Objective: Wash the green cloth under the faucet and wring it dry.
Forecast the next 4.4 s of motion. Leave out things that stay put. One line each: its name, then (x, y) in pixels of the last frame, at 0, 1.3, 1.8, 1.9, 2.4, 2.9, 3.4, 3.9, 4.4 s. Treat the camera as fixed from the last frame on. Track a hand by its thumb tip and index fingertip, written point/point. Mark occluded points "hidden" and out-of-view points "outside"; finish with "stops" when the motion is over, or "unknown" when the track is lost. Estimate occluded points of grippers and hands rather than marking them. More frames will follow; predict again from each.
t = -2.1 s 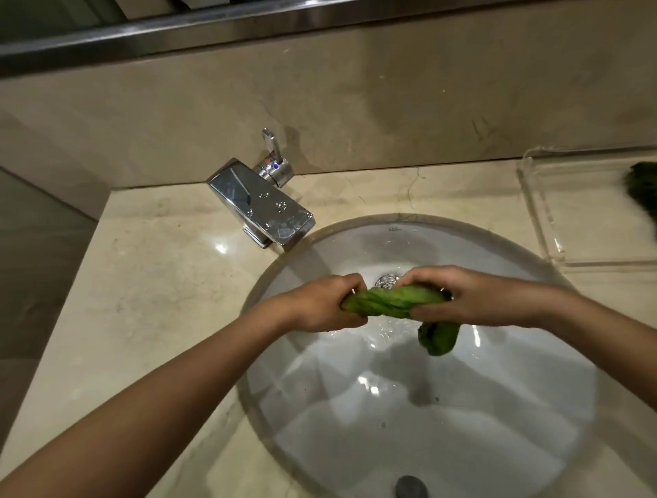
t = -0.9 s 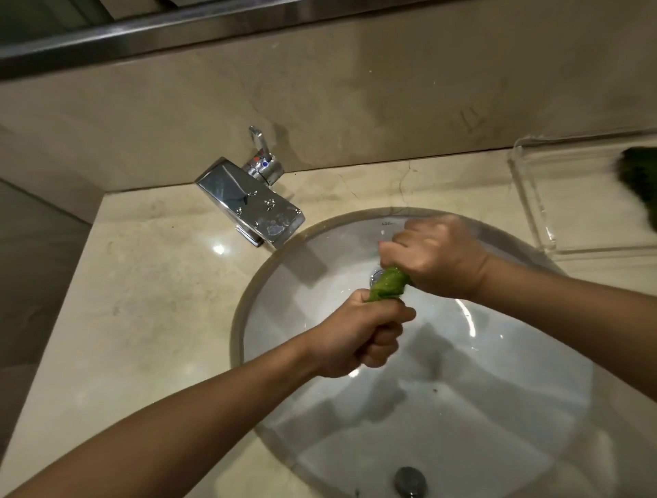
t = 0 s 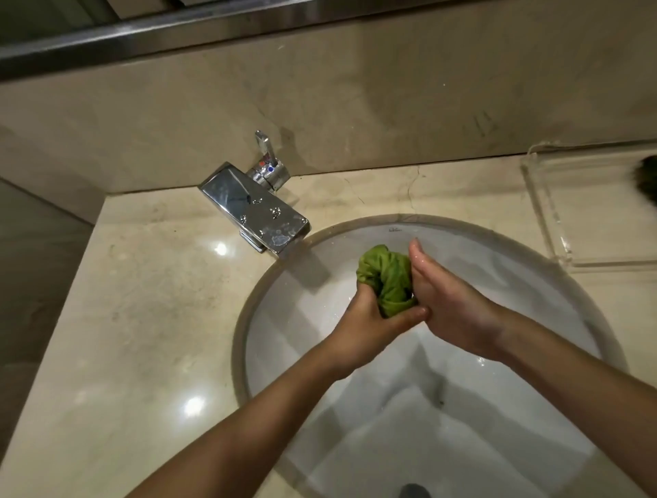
light green cloth: (387, 279) (399, 287) (396, 278) (397, 280) (411, 301) (404, 289) (414, 262) (403, 279) (420, 308)
left hand: (419, 310)/(401, 270) (411, 307)/(391, 300) (403, 288)/(390, 249) (399, 290)/(393, 249) (404, 260)/(405, 260) (400, 290)/(383, 294) (444, 305)/(406, 292) (414, 313)/(410, 285) (418, 260)/(425, 262)
right hand: (403, 247)/(357, 271) (437, 284)/(424, 278) (399, 308)/(392, 259) (398, 322)/(392, 263) (412, 305)/(391, 345) (413, 278)/(417, 278) (424, 221)/(424, 235) (418, 311)/(409, 263) (409, 307)/(402, 331)

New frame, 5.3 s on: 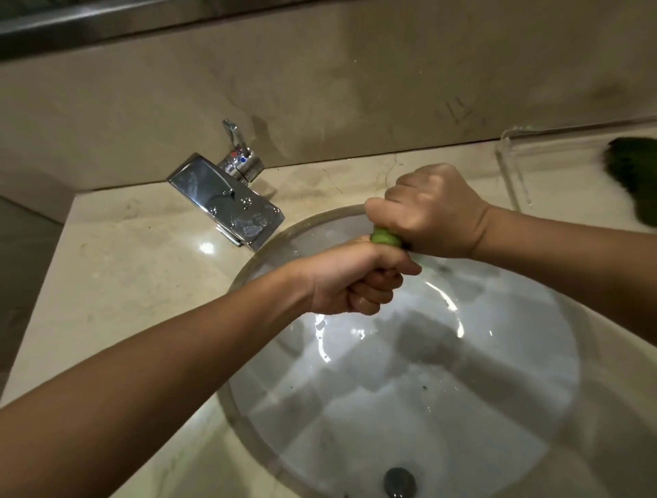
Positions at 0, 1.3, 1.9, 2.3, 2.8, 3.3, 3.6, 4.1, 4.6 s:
light green cloth: (386, 238) (398, 277) (387, 266) (397, 253) (379, 285) (412, 274) (434, 280) (395, 282) (403, 310)
left hand: (410, 274)/(380, 263) (381, 254)/(382, 244) (398, 288)/(377, 285) (422, 294)/(389, 279) (364, 264)/(364, 258) (378, 255)/(378, 237) (370, 294)/(375, 247) (365, 233)/(378, 231) (374, 292)/(360, 260)
right hand: (389, 201)/(392, 215) (394, 245)/(368, 308) (414, 261)/(408, 254) (406, 219)/(404, 230) (396, 275)/(398, 264) (443, 265)/(442, 263) (473, 250)/(461, 231) (428, 235)/(405, 236) (426, 294)/(409, 259)

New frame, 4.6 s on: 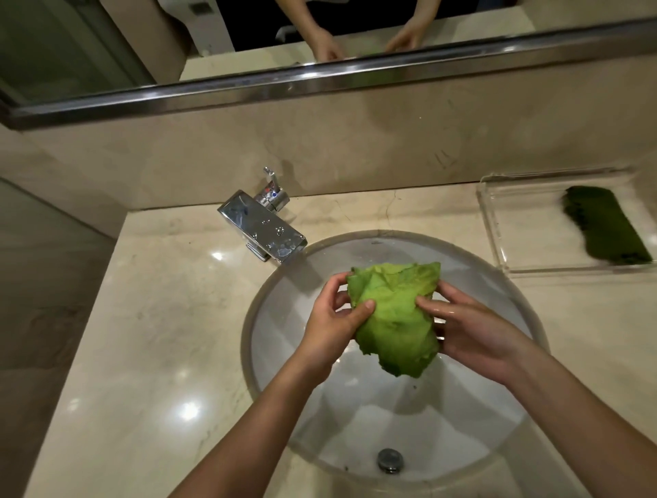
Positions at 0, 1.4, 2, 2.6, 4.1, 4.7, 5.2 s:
light green cloth: (395, 316) (384, 337) (408, 319) (405, 311) (415, 327) (411, 295) (389, 284)
left hand: (374, 302)/(364, 277) (362, 247)/(364, 257) (340, 326)/(330, 283) (322, 307)/(311, 282) (299, 327)/(324, 310) (370, 302)/(364, 294) (392, 290)/(395, 274)
right hand: (412, 305)/(401, 277) (392, 323)/(389, 320) (452, 314)/(452, 318) (488, 324)/(462, 297) (508, 328)/(486, 312) (444, 305)/(442, 283) (409, 297)/(400, 288)

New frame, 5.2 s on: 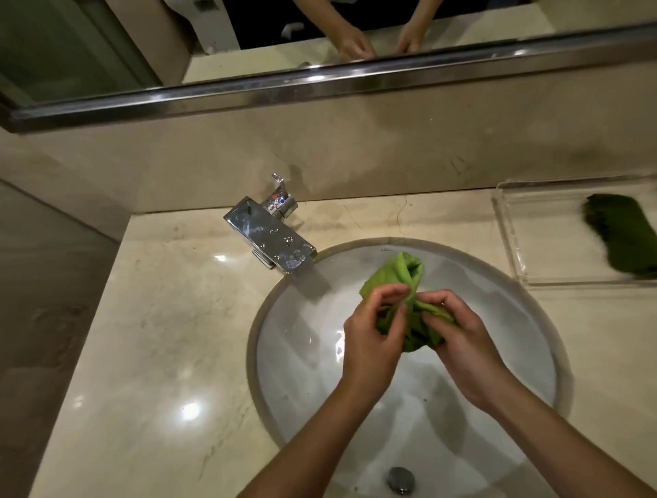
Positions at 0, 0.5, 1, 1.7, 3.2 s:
light green cloth: (402, 298) (420, 312) (418, 297) (537, 267) (534, 226)
left hand: (405, 304)/(409, 287) (396, 277)/(373, 255) (384, 267)/(370, 262) (418, 267)/(415, 254) (464, 225)/(466, 215)
right hand: (423, 311)/(413, 302) (443, 301)/(427, 281) (463, 270)/(454, 259) (538, 249)/(550, 226) (528, 239)/(525, 210)

